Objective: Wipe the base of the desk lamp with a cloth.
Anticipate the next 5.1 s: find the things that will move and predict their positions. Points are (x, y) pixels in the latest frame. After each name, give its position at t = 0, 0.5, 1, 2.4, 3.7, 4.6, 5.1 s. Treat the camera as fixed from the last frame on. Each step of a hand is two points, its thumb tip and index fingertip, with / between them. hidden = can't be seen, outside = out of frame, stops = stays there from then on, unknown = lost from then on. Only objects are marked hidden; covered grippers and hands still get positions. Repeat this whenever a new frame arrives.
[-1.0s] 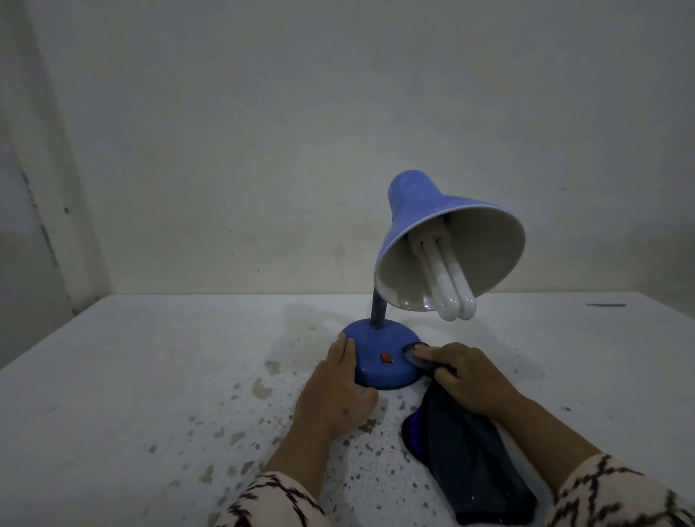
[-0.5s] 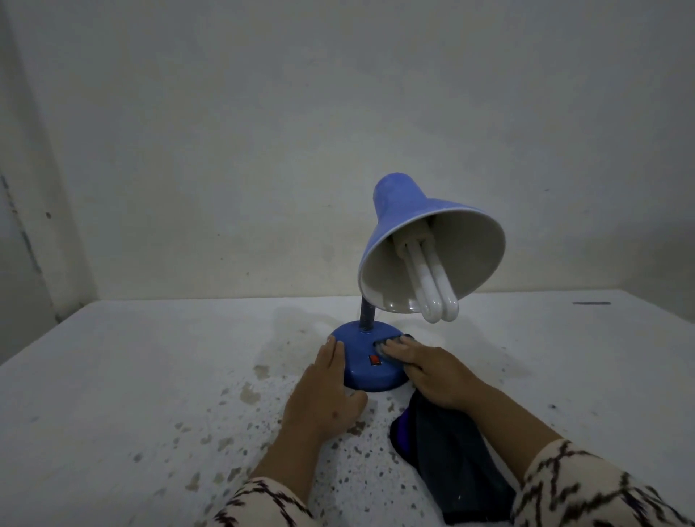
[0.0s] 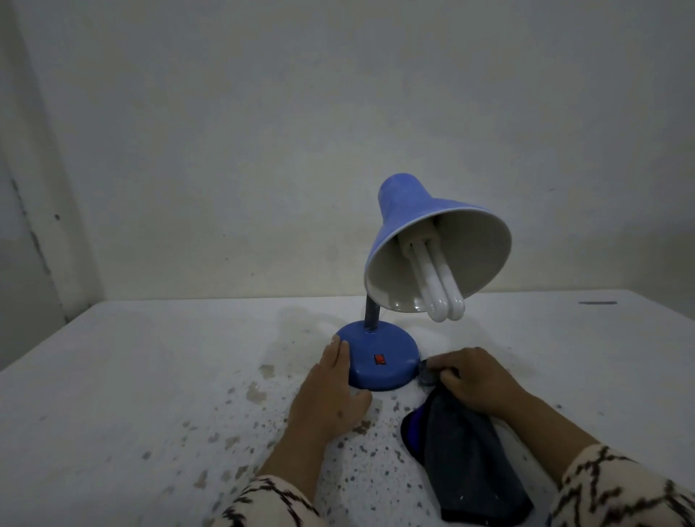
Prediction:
dark grey and purple cloth: (460, 448) (458, 442) (454, 471) (498, 480) outside outside outside
left hand: (366, 381)/(341, 330) (366, 382)/(341, 331) (366, 383)/(340, 330) (496, 383)/(491, 372) (607, 253)/(632, 261) (611, 307)/(622, 302) (636, 230)/(607, 251)
right hand: (444, 367)/(423, 359) (450, 347)/(435, 336) (417, 373)/(405, 353) (510, 366)/(488, 351) outside outside outside

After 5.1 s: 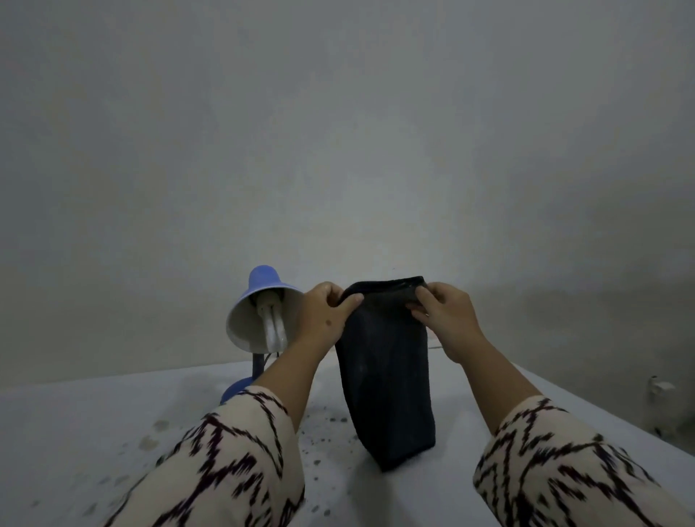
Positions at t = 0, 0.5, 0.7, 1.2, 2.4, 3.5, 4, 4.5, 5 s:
dark grey and purple cloth: (387, 369) (387, 421) (386, 452) (387, 464) (367, 411) (380, 418) stops
blue desk lamp: (263, 335) (263, 335) (263, 335) (263, 335) (263, 335) (263, 335) (269, 339) (274, 328) (275, 324)
left hand: (359, 293)/(343, 304) (373, 358)/(368, 376) (363, 395)/(352, 396) (351, 435)/(338, 401) (343, 399)/(343, 367) (294, 398)/(281, 377) (256, 416)/(225, 394) (255, 397)/(238, 383) (255, 388)/(233, 369)
right hand: (417, 288)/(410, 294) (417, 352)/(410, 368) (411, 387)/(409, 402) (417, 438)/(418, 430) (384, 383)/(387, 382) (316, 399)/(318, 376) (267, 407)/(279, 390) (270, 391)/(279, 382) (273, 383)/(282, 373)

